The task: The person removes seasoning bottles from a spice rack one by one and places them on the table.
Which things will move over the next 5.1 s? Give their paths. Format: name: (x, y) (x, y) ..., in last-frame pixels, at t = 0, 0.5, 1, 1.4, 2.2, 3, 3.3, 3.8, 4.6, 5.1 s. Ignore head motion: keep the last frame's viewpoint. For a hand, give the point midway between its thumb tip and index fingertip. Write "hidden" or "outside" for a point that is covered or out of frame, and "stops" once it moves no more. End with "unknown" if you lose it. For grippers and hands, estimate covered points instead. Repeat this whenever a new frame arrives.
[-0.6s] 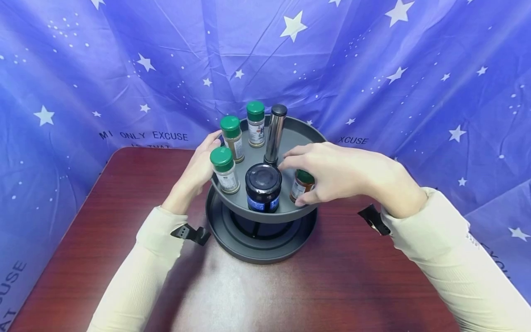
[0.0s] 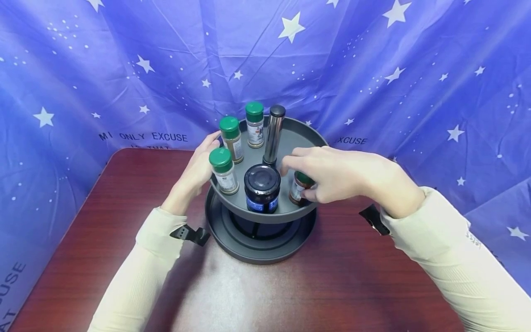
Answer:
green-capped bottle of red spice: (301, 184) (302, 184) (312, 171) (319, 158) (356, 139) (382, 136) (380, 138) (379, 145) (374, 162) (369, 169)
right hand: (303, 185) (310, 187) (317, 174) (321, 162) (360, 141) (384, 137) (383, 137) (383, 140) (382, 157) (378, 163)

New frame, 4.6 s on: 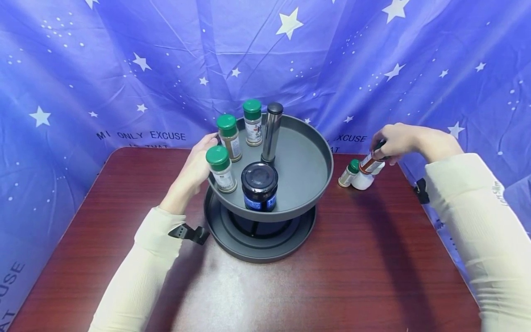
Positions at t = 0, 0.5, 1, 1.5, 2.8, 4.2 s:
green-capped bottle of red spice: (373, 160) (369, 167) (368, 170) (368, 171) (361, 180) (356, 185)
right hand: (382, 155) (377, 161) (374, 166) (376, 167) (368, 175) (365, 173)

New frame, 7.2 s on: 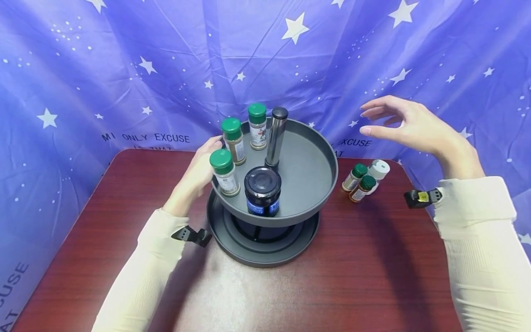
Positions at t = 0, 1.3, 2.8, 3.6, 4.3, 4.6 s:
right hand: (370, 120) (301, 165) (254, 209) (252, 201) (256, 206) (256, 204)

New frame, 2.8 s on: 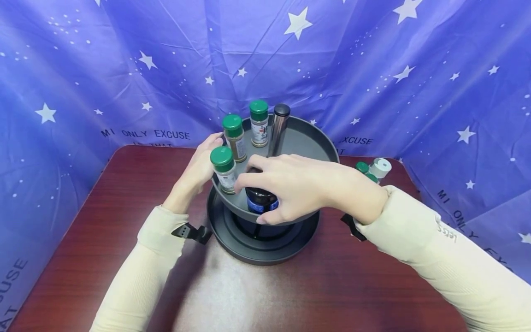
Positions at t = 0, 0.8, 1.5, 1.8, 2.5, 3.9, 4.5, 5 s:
dark jar with blue label: (262, 193) (260, 191) (261, 193) (261, 193) (282, 183) (322, 149) (336, 139) (359, 127)
right hand: (256, 207) (253, 199) (258, 204) (258, 202) (277, 189) (318, 154) (331, 144) (355, 131)

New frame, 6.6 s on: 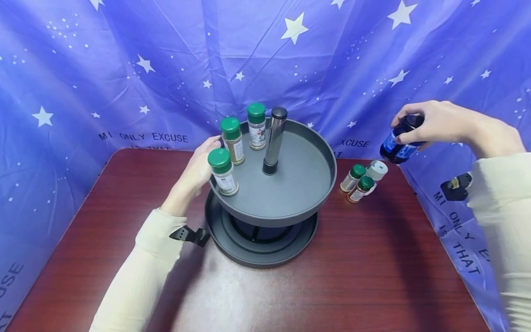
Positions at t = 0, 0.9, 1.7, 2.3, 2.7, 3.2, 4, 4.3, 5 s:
dark jar with blue label: (402, 139) (409, 165) (395, 181) (388, 185) (384, 187) (384, 189) (378, 196) stops
right hand: (401, 132) (406, 160) (398, 176) (394, 183) (391, 184) (389, 185) (389, 191) stops

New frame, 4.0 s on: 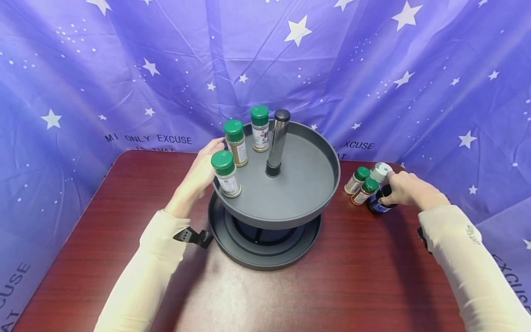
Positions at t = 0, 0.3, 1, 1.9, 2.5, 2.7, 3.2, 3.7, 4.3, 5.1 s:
right hand: (394, 194) (392, 193) (391, 193) (400, 164) (387, 149) (387, 145) (379, 134) (360, 135) (322, 160) (267, 210)

